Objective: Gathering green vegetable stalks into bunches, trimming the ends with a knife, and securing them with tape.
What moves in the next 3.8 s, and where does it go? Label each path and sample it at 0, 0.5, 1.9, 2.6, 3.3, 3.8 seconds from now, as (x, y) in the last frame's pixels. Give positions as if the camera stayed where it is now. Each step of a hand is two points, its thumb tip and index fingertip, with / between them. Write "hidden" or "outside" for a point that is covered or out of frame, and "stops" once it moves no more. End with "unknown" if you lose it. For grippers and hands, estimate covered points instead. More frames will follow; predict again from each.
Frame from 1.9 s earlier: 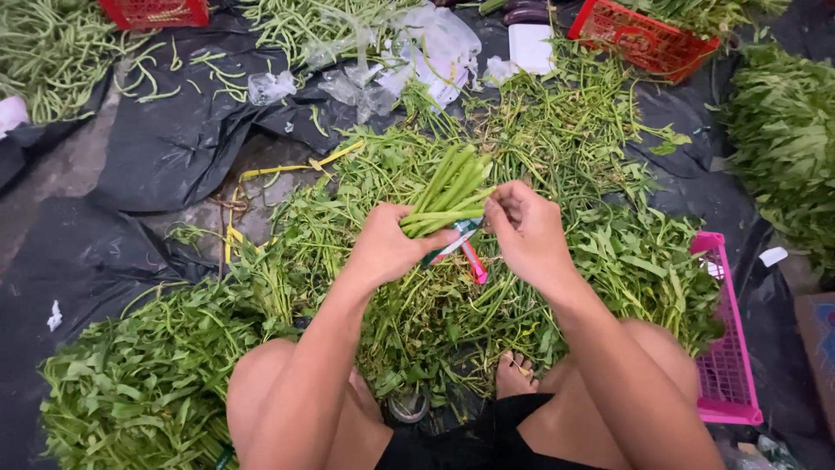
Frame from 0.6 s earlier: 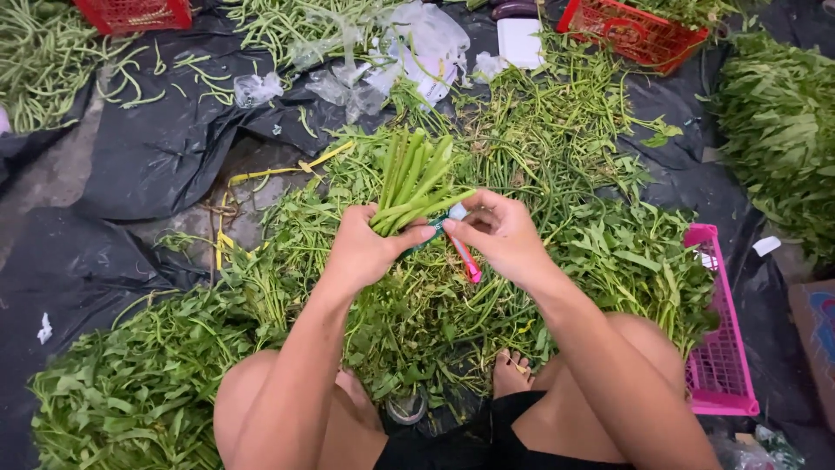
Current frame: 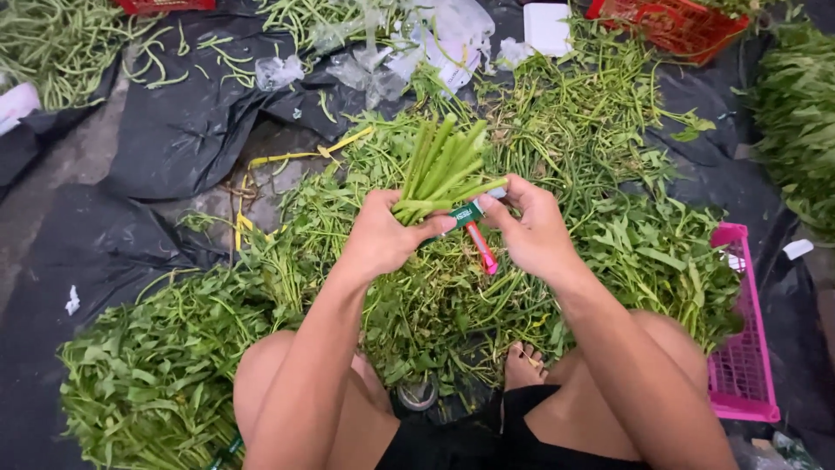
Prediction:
bunch of green vegetable stalks: (425, 193) (404, 201) (429, 189) (402, 180) (412, 191) (419, 195)
roll of green tape: (462, 215) (448, 223) (443, 218) (497, 245) (491, 274) (491, 274)
strip of green printed tape: hidden (574, 147) (539, 158) (611, 112) (497, 186) (477, 203)
left hand: (448, 227)/(445, 210) (428, 243)/(425, 226) (445, 220)/(438, 216) (413, 168)/(408, 155) (446, 179)/(439, 189) (467, 205)/(455, 196)
right hand: (483, 199)/(477, 196) (575, 147)/(581, 139) (552, 152)/(549, 142) (563, 160)/(601, 102) (494, 206)/(523, 164) (481, 212)/(522, 161)

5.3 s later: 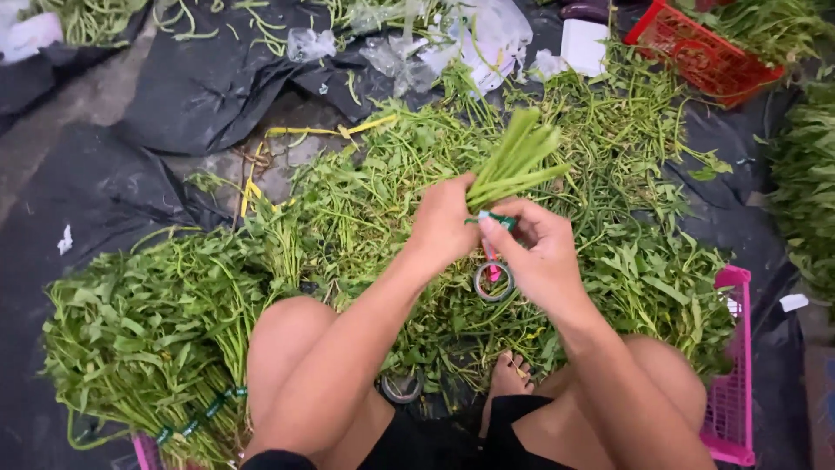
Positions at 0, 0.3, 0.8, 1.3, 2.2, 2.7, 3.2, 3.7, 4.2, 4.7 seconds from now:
bunch of green vegetable stalks: (496, 183) (513, 185) (453, 184) (438, 182) (460, 196) (454, 195) (445, 191) (433, 182) (431, 184) (413, 169)
strip of green printed tape: (494, 219) (500, 217) (507, 191) (499, 203) (508, 208) (513, 215) hidden hidden hidden hidden
left hand: (491, 219)/(483, 191) (498, 229)/(503, 207) (511, 193)/(486, 188) (485, 187)/(451, 190) (492, 212)/(473, 212) (493, 205)/(473, 208) (487, 204)/(460, 204) (480, 191)/(452, 193) (475, 198)/(448, 201) (437, 168)/(435, 157)
right hand: (480, 223)/(481, 218) (489, 212)/(492, 211) (514, 208)/(506, 194) (504, 222)/(508, 202) (517, 219)/(513, 212) (532, 217)/(533, 203) (561, 205)/(551, 194) (552, 212)/(553, 206) (527, 229)/(525, 227) (562, 201)/(560, 189)

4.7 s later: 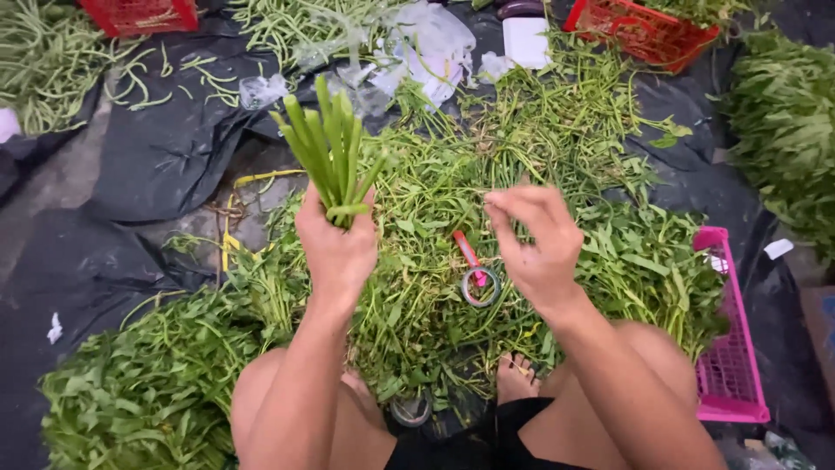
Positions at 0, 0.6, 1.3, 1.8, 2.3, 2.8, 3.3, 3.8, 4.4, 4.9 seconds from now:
bunch of green vegetable stalks: (339, 196) (344, 196) (359, 196) (372, 202) (380, 200) (383, 204) (432, 225) (399, 207) (394, 205) (384, 206)
left hand: (363, 191)/(359, 180) (368, 192)/(371, 178) (378, 199)/(376, 183) (390, 206)/(389, 187) (402, 200)/(394, 200) (399, 209)/(400, 200) (421, 241)/(418, 240) (395, 221)/(389, 239) (396, 225)/(389, 235) (387, 221)/(384, 233)
right hand: (493, 200)/(485, 191) (431, 257)/(415, 249) (442, 269)/(414, 241) (457, 240)/(445, 208) (556, 166)/(592, 150) (508, 167)/(528, 146) (435, 237)/(419, 189) (474, 169)/(448, 182) (424, 312)/(404, 292) (428, 300)/(425, 295)

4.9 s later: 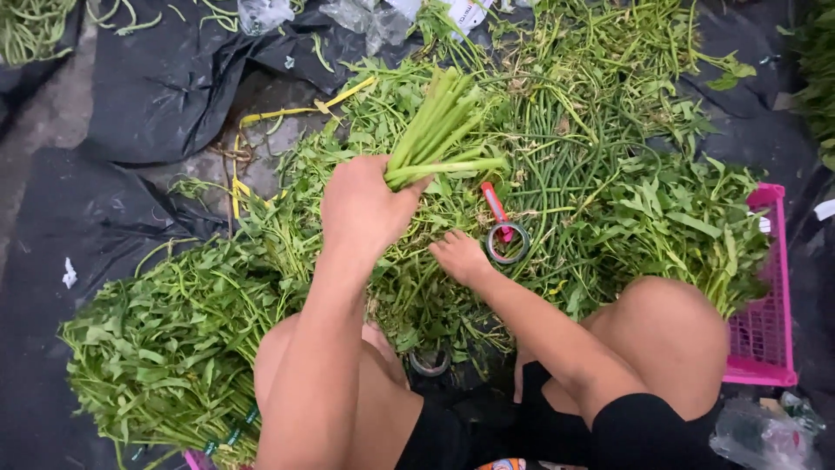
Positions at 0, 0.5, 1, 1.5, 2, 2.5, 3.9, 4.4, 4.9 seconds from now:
bunch of green vegetable stalks: (411, 159) (347, 131) (369, 146) (432, 150) (386, 140) (402, 146) (407, 139) (443, 153) (378, 139)
few loose green stalks: hidden (457, 151) (539, 103) (531, 135) (593, 131) (574, 129) (567, 137) (517, 146) (577, 124)
left hand: (414, 177)/(410, 190) (364, 130)/(362, 130) (416, 114)/(413, 148) (481, 146)/(466, 155) (441, 121)/(421, 122) (451, 143)/(421, 155) (446, 147)/(433, 150) (479, 179)/(459, 167) (420, 117)/(395, 123)
right hand: (444, 256)/(441, 251) (463, 157)/(456, 163) (530, 117)/(532, 123) (510, 153)/(497, 138) (551, 129)/(555, 121) (536, 145)/(539, 136) (553, 130)/(528, 140) (500, 162)/(502, 194) (558, 126)/(541, 116)

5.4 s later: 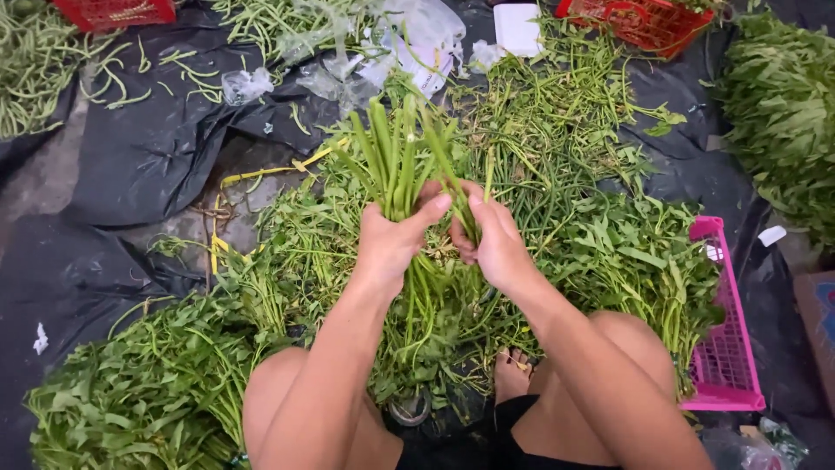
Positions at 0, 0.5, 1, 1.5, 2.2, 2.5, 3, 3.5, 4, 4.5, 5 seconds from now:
bunch of green vegetable stalks: (398, 206) (386, 201) (335, 189) (287, 184) (393, 205) (387, 205) (367, 196) (303, 197) (329, 206) (336, 206) (370, 211)
few loose green stalks: (459, 198) (515, 177) (574, 187) (555, 191) (435, 220) (451, 196) (470, 184) (484, 199) (479, 185) (472, 169) (410, 202)
left hand: (450, 200)/(435, 194) (440, 191)/(425, 193) (388, 172)/(373, 171) (326, 163)/(317, 161) (447, 210)/(425, 205) (437, 200)/(425, 198) (411, 187)/(397, 191) (328, 180)/(329, 197) (366, 177)/(365, 198) (375, 180)/(377, 198) (405, 185)/(401, 194)
right hand: (470, 190)/(437, 183) (483, 180)/(452, 172) (553, 170)/(502, 169) (533, 180)/(490, 178) (425, 236)/(426, 230) (445, 216)/(437, 216) (456, 204)/(456, 194) (483, 194)/(467, 196) (460, 216)/(463, 205) (465, 209)/(465, 197) (427, 247)/(423, 232)

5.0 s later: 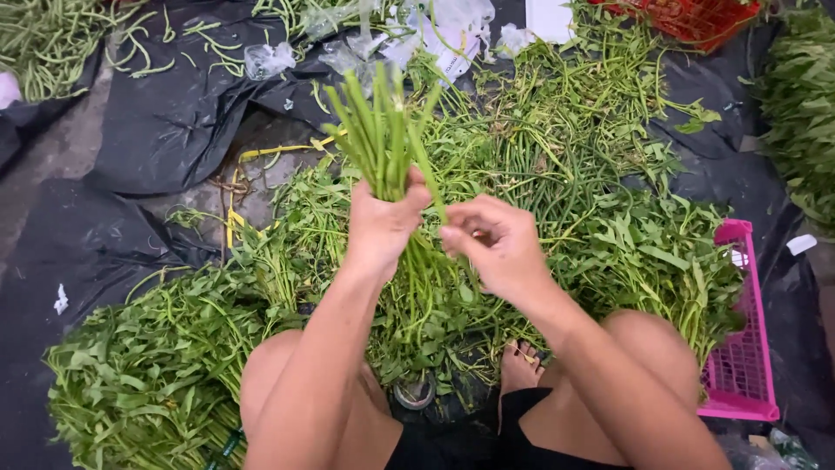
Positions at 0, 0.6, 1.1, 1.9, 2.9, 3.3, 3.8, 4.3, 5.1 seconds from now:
bunch of green vegetable stalks: (389, 189) (397, 210) (325, 168) (264, 183) (388, 211) (405, 228) (398, 227) (367, 202) (361, 190)
thin leafy green stalk: hidden (429, 248) (501, 176) (592, 119) hidden hidden hidden hidden hidden
clump of vegetable trimmings: hidden hidden hidden hidden hidden hidden hidden (471, 212) (447, 199)
left hand: (426, 165)/(421, 175) (372, 144)/(400, 175) (359, 139)/(350, 164) (305, 163)/(269, 178) (394, 225)/(378, 231) (405, 249)/(390, 234) (409, 242)/(390, 235) (382, 211)/(362, 216) (373, 201)/(355, 203)
right hand: (445, 229)/(441, 214) (433, 248)/(426, 226) (517, 184)/(505, 172) (551, 187)/(575, 155) (451, 328)/(466, 320) (429, 279)/(454, 258) (467, 254)/(477, 253) (463, 214)/(497, 195) (441, 188)/(443, 180)

